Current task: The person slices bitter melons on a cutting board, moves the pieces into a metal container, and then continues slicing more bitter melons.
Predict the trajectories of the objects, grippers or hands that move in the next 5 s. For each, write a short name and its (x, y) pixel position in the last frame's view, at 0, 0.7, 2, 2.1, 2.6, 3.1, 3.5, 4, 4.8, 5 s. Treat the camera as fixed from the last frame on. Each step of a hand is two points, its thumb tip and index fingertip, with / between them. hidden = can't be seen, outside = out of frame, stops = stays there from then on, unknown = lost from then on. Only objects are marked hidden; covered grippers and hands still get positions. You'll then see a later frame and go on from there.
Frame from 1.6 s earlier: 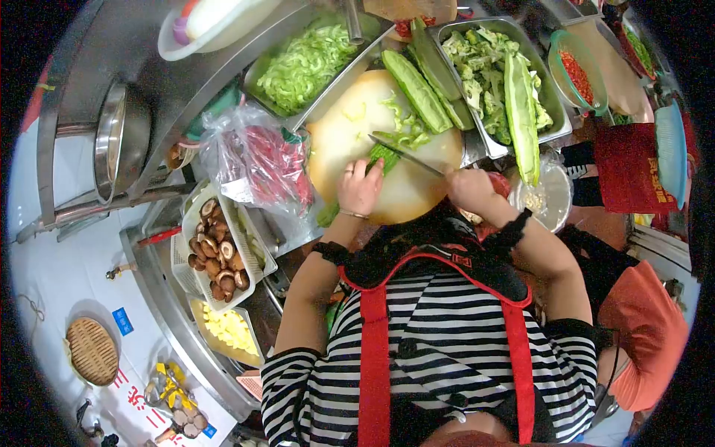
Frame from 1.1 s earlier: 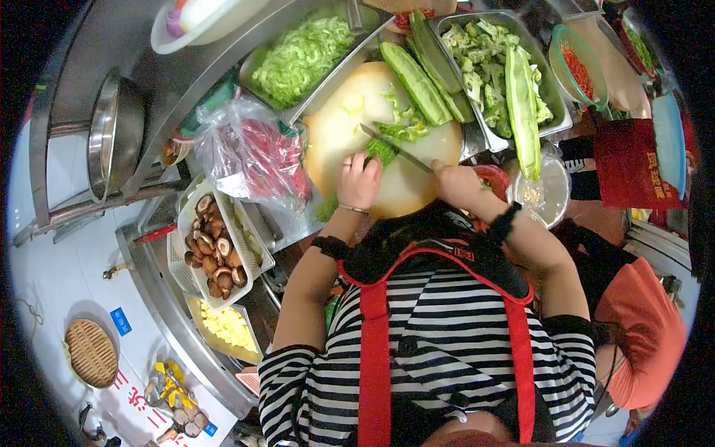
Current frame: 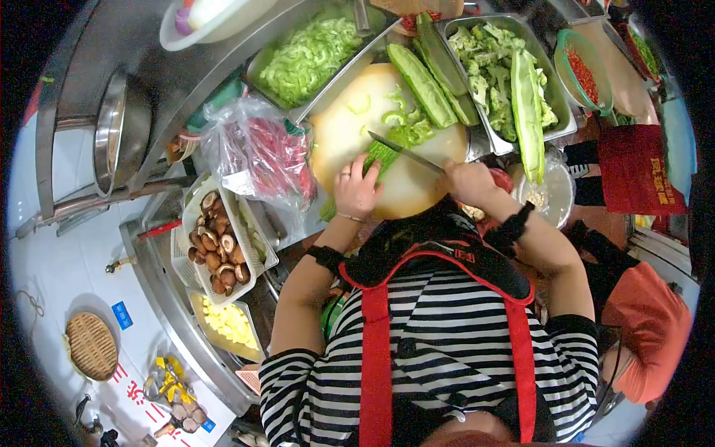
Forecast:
steel cleaver: (406, 152) (410, 144) (399, 146) (394, 151) (404, 148) (392, 145) (395, 148) (391, 148) (384, 139) (391, 140)
right hand: (450, 181)/(452, 172) (455, 174)/(456, 168) (445, 178)/(446, 169) (434, 181)/(438, 173) (440, 175)/(448, 169) (430, 174)/(436, 167) (431, 174)/(439, 167) (433, 173)/(435, 163) stops

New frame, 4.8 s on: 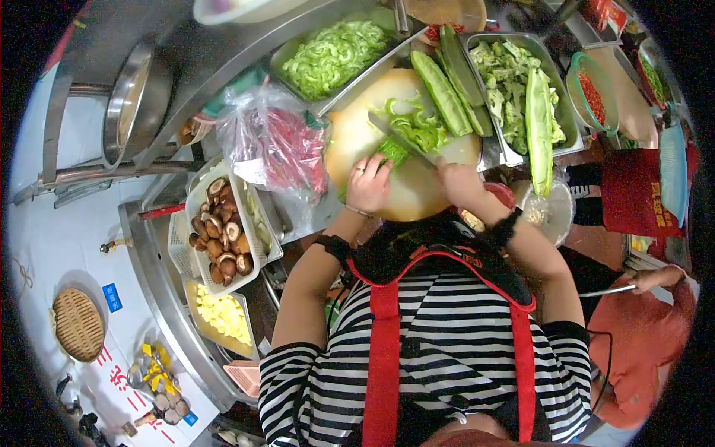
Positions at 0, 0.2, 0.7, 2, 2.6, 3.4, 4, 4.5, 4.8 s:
steel cleaver: (402, 141) (408, 143) (400, 148) (400, 143) (394, 145) (394, 144) (432, 148) (461, 163) (449, 142)
halved bitter melon piece: (384, 158) (384, 157) (382, 160) (380, 155) (377, 157) (378, 152) (351, 146) (342, 160) (342, 160)
bunch of bitter melon slices: (418, 131) (418, 131) (418, 131) (418, 131) (418, 131) (418, 131) (418, 131) (432, 135) (418, 115)
left hand: (385, 177)/(390, 165) (384, 176)/(388, 163) (381, 176)/(385, 166) (379, 178)/(381, 167) (376, 182)/(383, 166) (375, 172)/(380, 156) (362, 152)/(356, 131) (435, 149)/(433, 122) (416, 130)/(410, 100)
right hand: (444, 177)/(446, 169) (443, 175)/(447, 167) (432, 174)/(440, 169) (432, 177)/(439, 170) (428, 179)/(434, 169) (427, 176)/(435, 170) (467, 197)/(470, 180) (485, 199)/(478, 180) (474, 183)/(467, 160)

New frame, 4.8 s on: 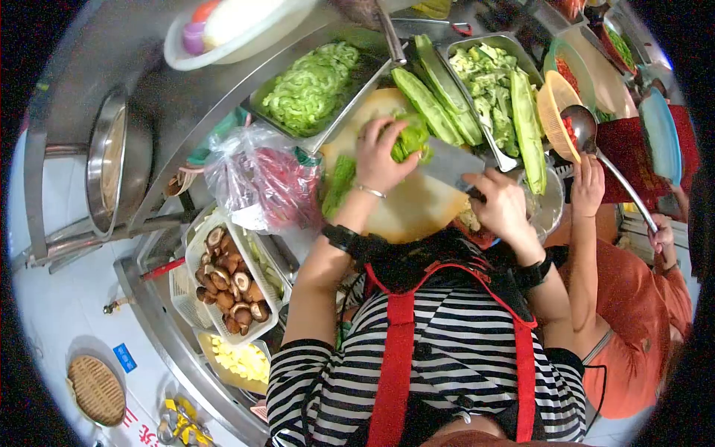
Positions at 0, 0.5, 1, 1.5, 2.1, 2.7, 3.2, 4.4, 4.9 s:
steel cleaver: (449, 163) (401, 95) (409, 173) (400, 168) (394, 166) (397, 165) (392, 163) (384, 161) (387, 166)
halved bitter melon piece: (338, 186) (338, 186) (352, 175) (382, 177) (379, 181) (389, 182) stops
bunch of bitter melon slices: (410, 136) (337, 64) (325, 81) (325, 81) (325, 81) hidden hidden hidden hidden
left hand: (415, 154)/(405, 126) (351, 70)/(334, 51) (359, 189)/(348, 166) (383, 191)/(381, 178) (379, 200)/(379, 184) (386, 203)/(389, 185) (388, 201)/(389, 184) (382, 203)/(387, 188) (387, 200)/(388, 189)
right hand: (478, 199)/(469, 178) (437, 123)/(432, 109) (448, 200)/(448, 189) (442, 197)/(442, 191) (433, 194)/(436, 188) (431, 191)/(439, 186) (428, 191)/(435, 187) (424, 191)/(430, 185) (422, 188)/(432, 184)

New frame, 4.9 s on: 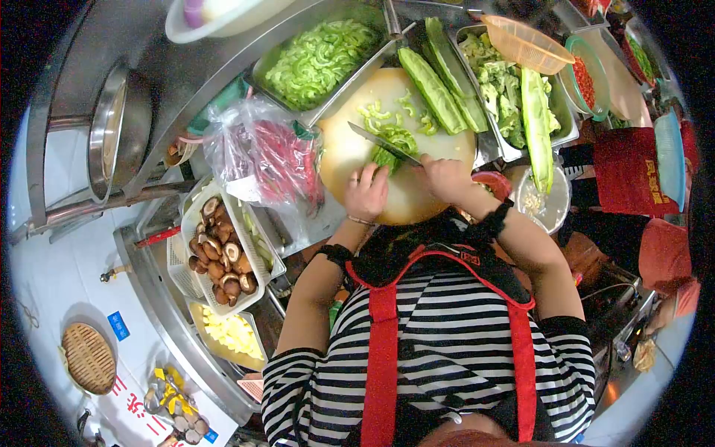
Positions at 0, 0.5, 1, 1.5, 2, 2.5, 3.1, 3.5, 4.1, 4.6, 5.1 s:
halved bitter melon piece: (383, 161) (380, 165) (379, 166) (377, 168) (378, 169) (379, 166) (351, 160) stops
left hand: (383, 180)/(384, 168) (382, 183)/(381, 171) (385, 183)/(380, 176) (382, 184)/(381, 175) (384, 183)/(381, 179) (384, 180)/(380, 175) (399, 172)/(391, 167) stops

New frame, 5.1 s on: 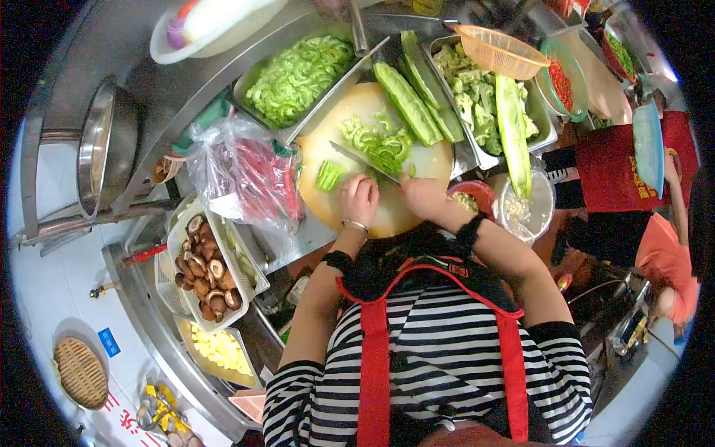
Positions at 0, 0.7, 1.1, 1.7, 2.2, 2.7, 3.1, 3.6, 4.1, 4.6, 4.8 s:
halved bitter melon piece: (328, 175) (328, 175) (328, 175) (344, 179) (362, 187) stops
left hand: (374, 186)/(373, 183) (370, 184)/(366, 181) (368, 185)/(363, 180) (344, 191)/(334, 180) (364, 199)/(355, 190) (362, 201)/(355, 191) (365, 203)/(366, 190) (362, 195)/(354, 182) (362, 199)/(361, 194) stops
right hand: (401, 192)/(409, 185) (396, 190)/(404, 184) (394, 193)/(401, 186) (417, 198)/(419, 188) (398, 197)/(407, 191) (403, 194)/(409, 187) (406, 187)/(413, 181) (406, 187)/(413, 179) (404, 193)/(408, 186) stops

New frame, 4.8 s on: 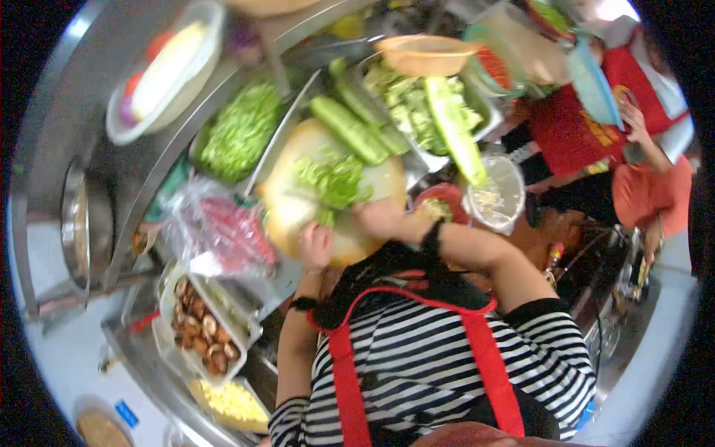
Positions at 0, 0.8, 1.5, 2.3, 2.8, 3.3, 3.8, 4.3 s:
steel cleaver: (322, 199) (318, 204) (316, 207) (313, 211) (316, 212) (318, 205) (329, 191) (400, 197)
left hand: (327, 230)/(324, 226) (324, 230)/(321, 226) (325, 228)/(322, 226) (323, 229)/(322, 227) (321, 230)/(318, 227) (324, 228)/(319, 223) (338, 228)/(315, 203) (360, 196)/(346, 162)
right hand: (365, 219)/(366, 212) (362, 217)/(366, 208) (363, 218)/(365, 211) (357, 224)/(360, 217) (356, 225)/(362, 217) (354, 222)/(363, 213) (382, 210)/(385, 195) (457, 215)/(444, 207)

